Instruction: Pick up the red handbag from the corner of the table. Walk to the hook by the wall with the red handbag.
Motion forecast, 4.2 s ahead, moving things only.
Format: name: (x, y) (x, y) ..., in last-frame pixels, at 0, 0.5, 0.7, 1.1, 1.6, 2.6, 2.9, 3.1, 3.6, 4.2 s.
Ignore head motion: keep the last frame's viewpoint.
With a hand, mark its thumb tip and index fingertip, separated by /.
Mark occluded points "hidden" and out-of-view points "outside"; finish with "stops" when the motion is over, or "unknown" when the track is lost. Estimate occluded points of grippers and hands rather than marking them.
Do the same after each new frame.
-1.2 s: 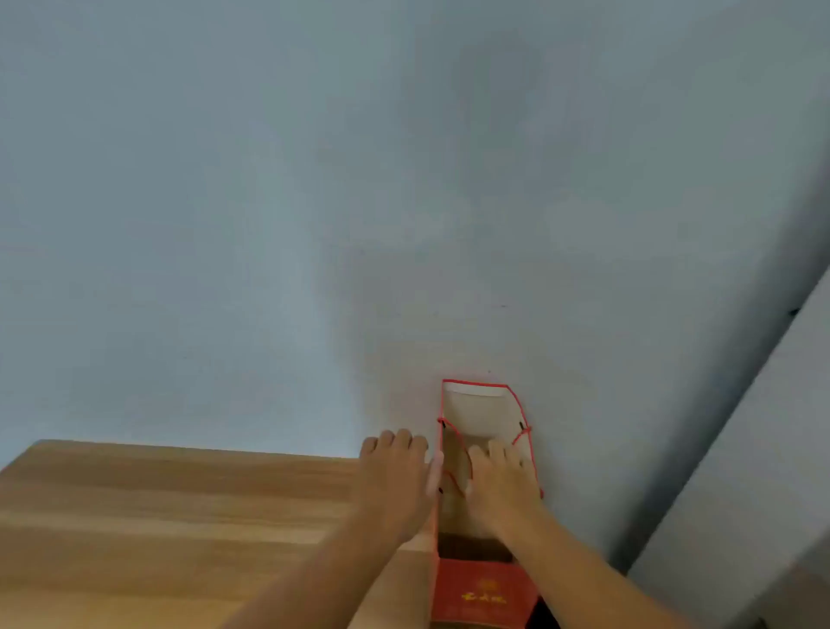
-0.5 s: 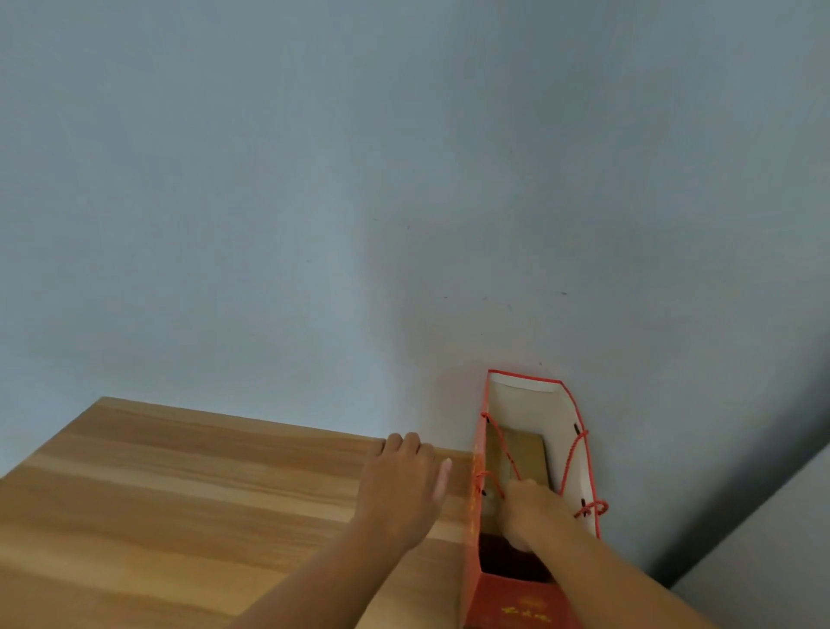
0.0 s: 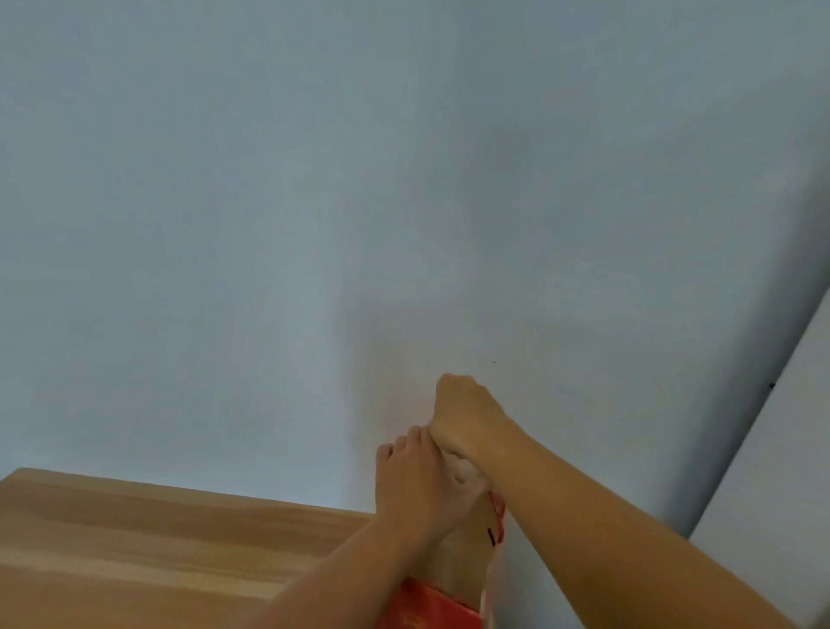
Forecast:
red paper gift bag: (444, 577) outside outside outside hidden hidden hidden hidden outside outside
left hand: (483, 465)/(450, 445) (318, 475)/(319, 476) (194, 521)/(200, 521) outside unknown
right hand: (447, 423)/(443, 414) (345, 497)/(353, 503) (234, 514)/(232, 505) outside unknown

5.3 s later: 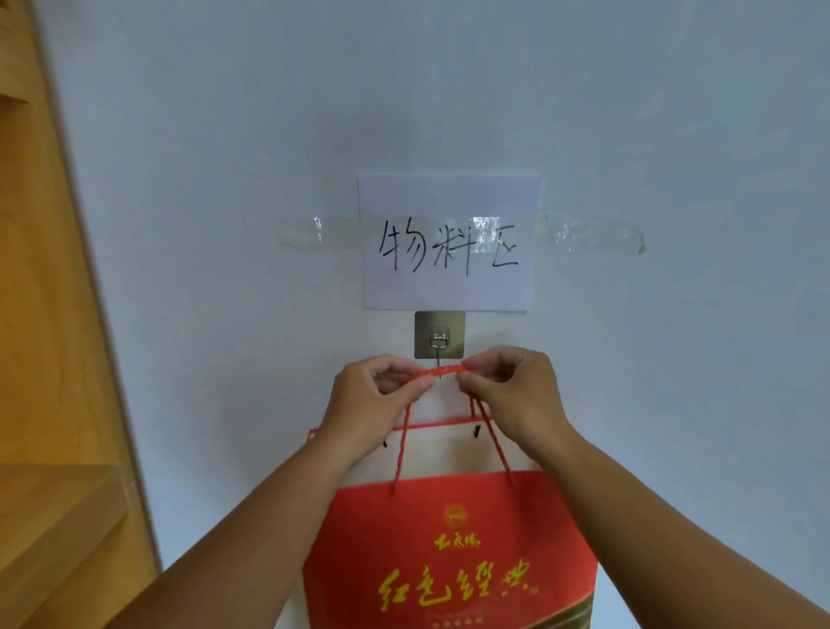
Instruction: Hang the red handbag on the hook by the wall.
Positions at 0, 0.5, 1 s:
red paper gift bag: (451, 558) (434, 570) (423, 606)
left hand: (430, 381)/(423, 375) (425, 399)/(415, 400) (406, 510)/(395, 470)
right hand: (463, 379)/(466, 371) (451, 390)/(454, 396) (496, 498)/(490, 483)

